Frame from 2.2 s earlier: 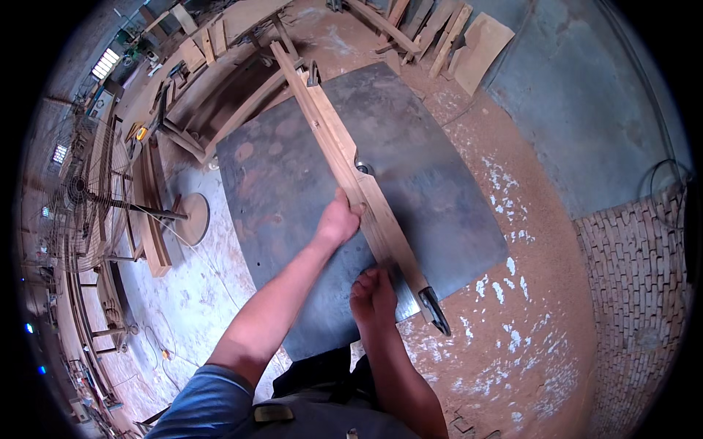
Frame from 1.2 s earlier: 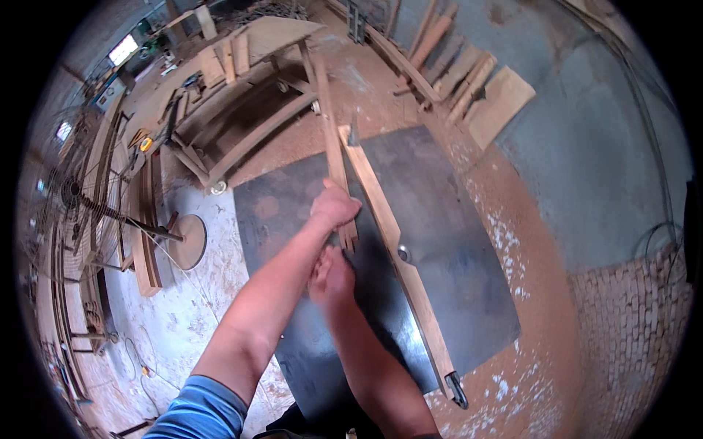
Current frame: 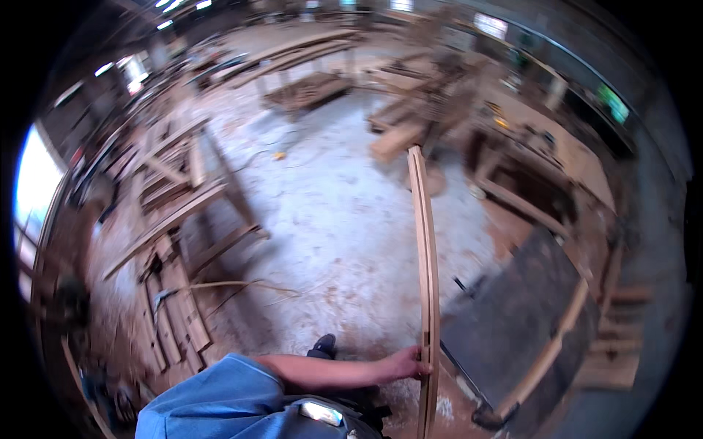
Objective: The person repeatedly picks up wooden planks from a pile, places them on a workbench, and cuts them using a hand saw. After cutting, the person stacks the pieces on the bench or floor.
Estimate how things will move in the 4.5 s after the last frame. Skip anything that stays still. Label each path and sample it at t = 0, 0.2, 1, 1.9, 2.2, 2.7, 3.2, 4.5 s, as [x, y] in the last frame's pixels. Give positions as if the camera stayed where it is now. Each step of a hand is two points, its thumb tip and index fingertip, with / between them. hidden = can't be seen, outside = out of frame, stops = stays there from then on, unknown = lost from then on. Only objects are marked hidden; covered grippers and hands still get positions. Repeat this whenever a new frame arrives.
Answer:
light brown grooved wooden plank: [428, 280] [332, 251] [146, 166] [160, 168] [160, 168] [160, 168] [160, 168] hidden
dark brown mortised wooden plank: [165, 223] [165, 223] [165, 223] [165, 223] [155, 242] [153, 223] [150, 219] [428, 403]
left hand: [434, 367]/[435, 361] [375, 334]/[374, 330] [185, 327]/[185, 327] [209, 343]/[209, 347] [202, 332]/[203, 336] [190, 317]/[191, 318] [164, 222]/[164, 221] [426, 433]/[432, 432]
right hand: outside [409, 421]/[427, 406] [202, 197]/[211, 201] [190, 168]/[198, 162] [205, 207]/[208, 197] [213, 195]/[222, 193] [253, 277]/[256, 264] outside

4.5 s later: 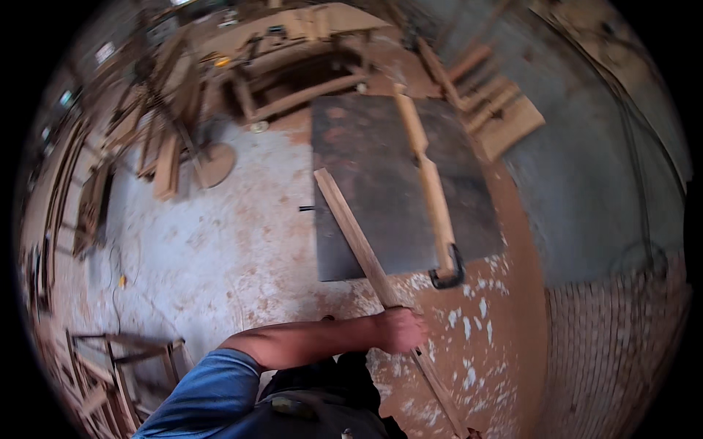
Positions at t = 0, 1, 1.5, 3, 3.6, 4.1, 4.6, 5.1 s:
dark brown mortised wooden plank: [393, 307] [411, 316] [414, 303] [403, 218] [399, 202] [407, 216] [403, 207] [404, 192]
left hand: [411, 345]/[414, 339] [426, 306]/[412, 280] [422, 278]/[410, 255] [403, 179]/[395, 171] [410, 181]/[401, 174] [409, 200]/[400, 191] [409, 203]/[399, 193] [407, 189]/[396, 182]
right hand: [456, 438]/[467, 429] outside [436, 427]/[430, 434] [433, 349]/[426, 363] [431, 306]/[425, 324] [427, 338]/[415, 339] [425, 331]/[415, 335] [423, 314]/[415, 319]

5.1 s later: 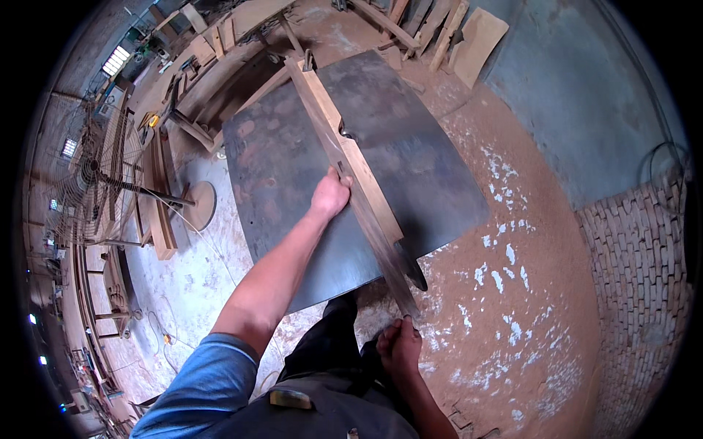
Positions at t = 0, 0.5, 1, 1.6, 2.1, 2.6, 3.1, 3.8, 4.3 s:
dark brown mortised wooden plank: [347, 181] [330, 144] [311, 111] [296, 85] [279, 89] [295, 177] [180, 303] outside outside
left hand: [348, 177]/[337, 172] [331, 143]/[325, 143] [316, 110]/[313, 115] [318, 104]/[308, 110] [303, 128]/[306, 129] [348, 305]/[354, 278] [233, 338]/[228, 314] outside outside
right hand: [407, 316]/[397, 326] [388, 272]/[378, 282] [357, 211]/[348, 217] [335, 157]/[327, 162] [307, 182]/[300, 194] [355, 308]/[365, 304] [411, 347]/[415, 317] [198, 410]/[188, 404] outside

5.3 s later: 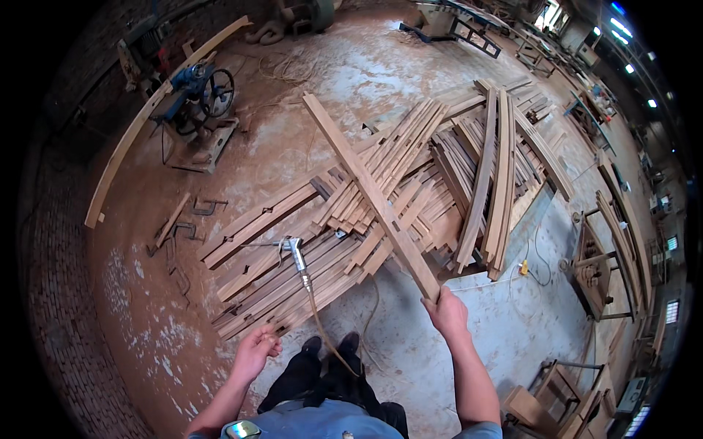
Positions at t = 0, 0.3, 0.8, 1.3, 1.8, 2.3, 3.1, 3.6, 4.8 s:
pale mortised wooden plank: [373, 195] [373, 222] [522, 407] outside outside outside outside outside outside
left hand: [272, 337]/[274, 328] [318, 316]/[324, 297] outside/[461, 420] outside outside outside outside outside outside
right hand: [425, 299]/[442, 290] [406, 357]/[408, 361] outside unknown

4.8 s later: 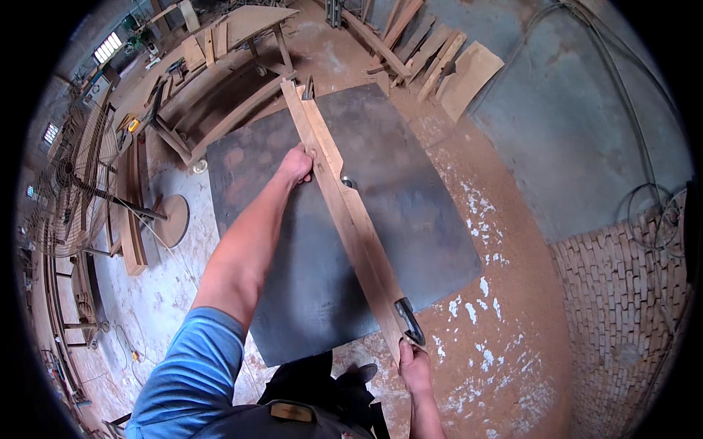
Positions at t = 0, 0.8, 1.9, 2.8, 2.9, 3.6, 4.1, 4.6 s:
pale mortised wooden plank: [338, 209] [347, 230] [316, 146] [293, 113] [295, 124] [304, 243] [102, 364] outside
left hand: [317, 154]/[315, 154] [356, 241]/[345, 226] [315, 139]/[309, 141] [316, 156]/[305, 153] [306, 174]/[309, 173] [346, 381]/[344, 360] [142, 387]/[125, 367] outside
right hand: [402, 340]/[397, 353] [396, 353]/[380, 361] [348, 234]/[334, 242] [289, 203]/[282, 217] [305, 234]/[301, 247] [317, 321]/[325, 322] [201, 398]/[194, 369] [241, 202]/[246, 214]

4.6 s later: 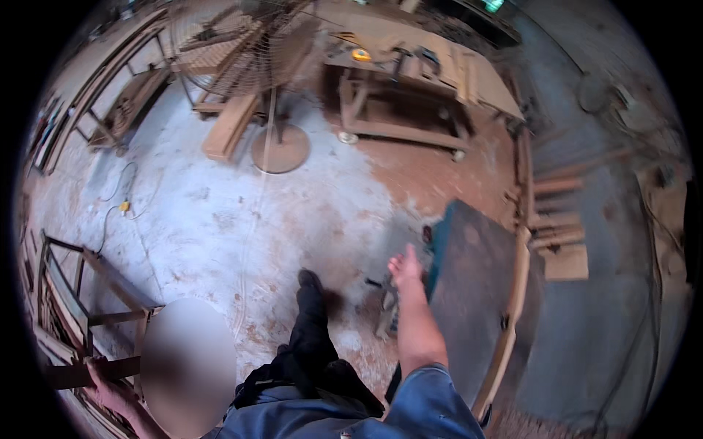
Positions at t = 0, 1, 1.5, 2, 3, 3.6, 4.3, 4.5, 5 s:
dark brown mortised wooden plank: hidden [59, 360] [59, 360] [59, 360] [59, 360] [59, 360] [54, 343] [41, 327] hidden
pale mortised wooden plank: [82, 375] hidden [47, 300] hidden [61, 363] [60, 360] [53, 348] [46, 337] hidden
left hand: [90, 360]/[85, 356] [68, 337]/[64, 349] [77, 263]/[74, 271] [37, 290]/[37, 301] [70, 366]/[73, 371] [68, 361]/[73, 366] [58, 347]/[62, 347] [50, 331]/[54, 333] [42, 231]/[44, 236]
right hand: [414, 246]/[404, 253] [375, 213]/[372, 219] [173, 226]/[160, 204] [76, 305]/[72, 295] [74, 344]/[84, 344] [70, 337]/[80, 358] [59, 339]/[62, 336] [52, 322]/[53, 312] [47, 224]/[45, 212]

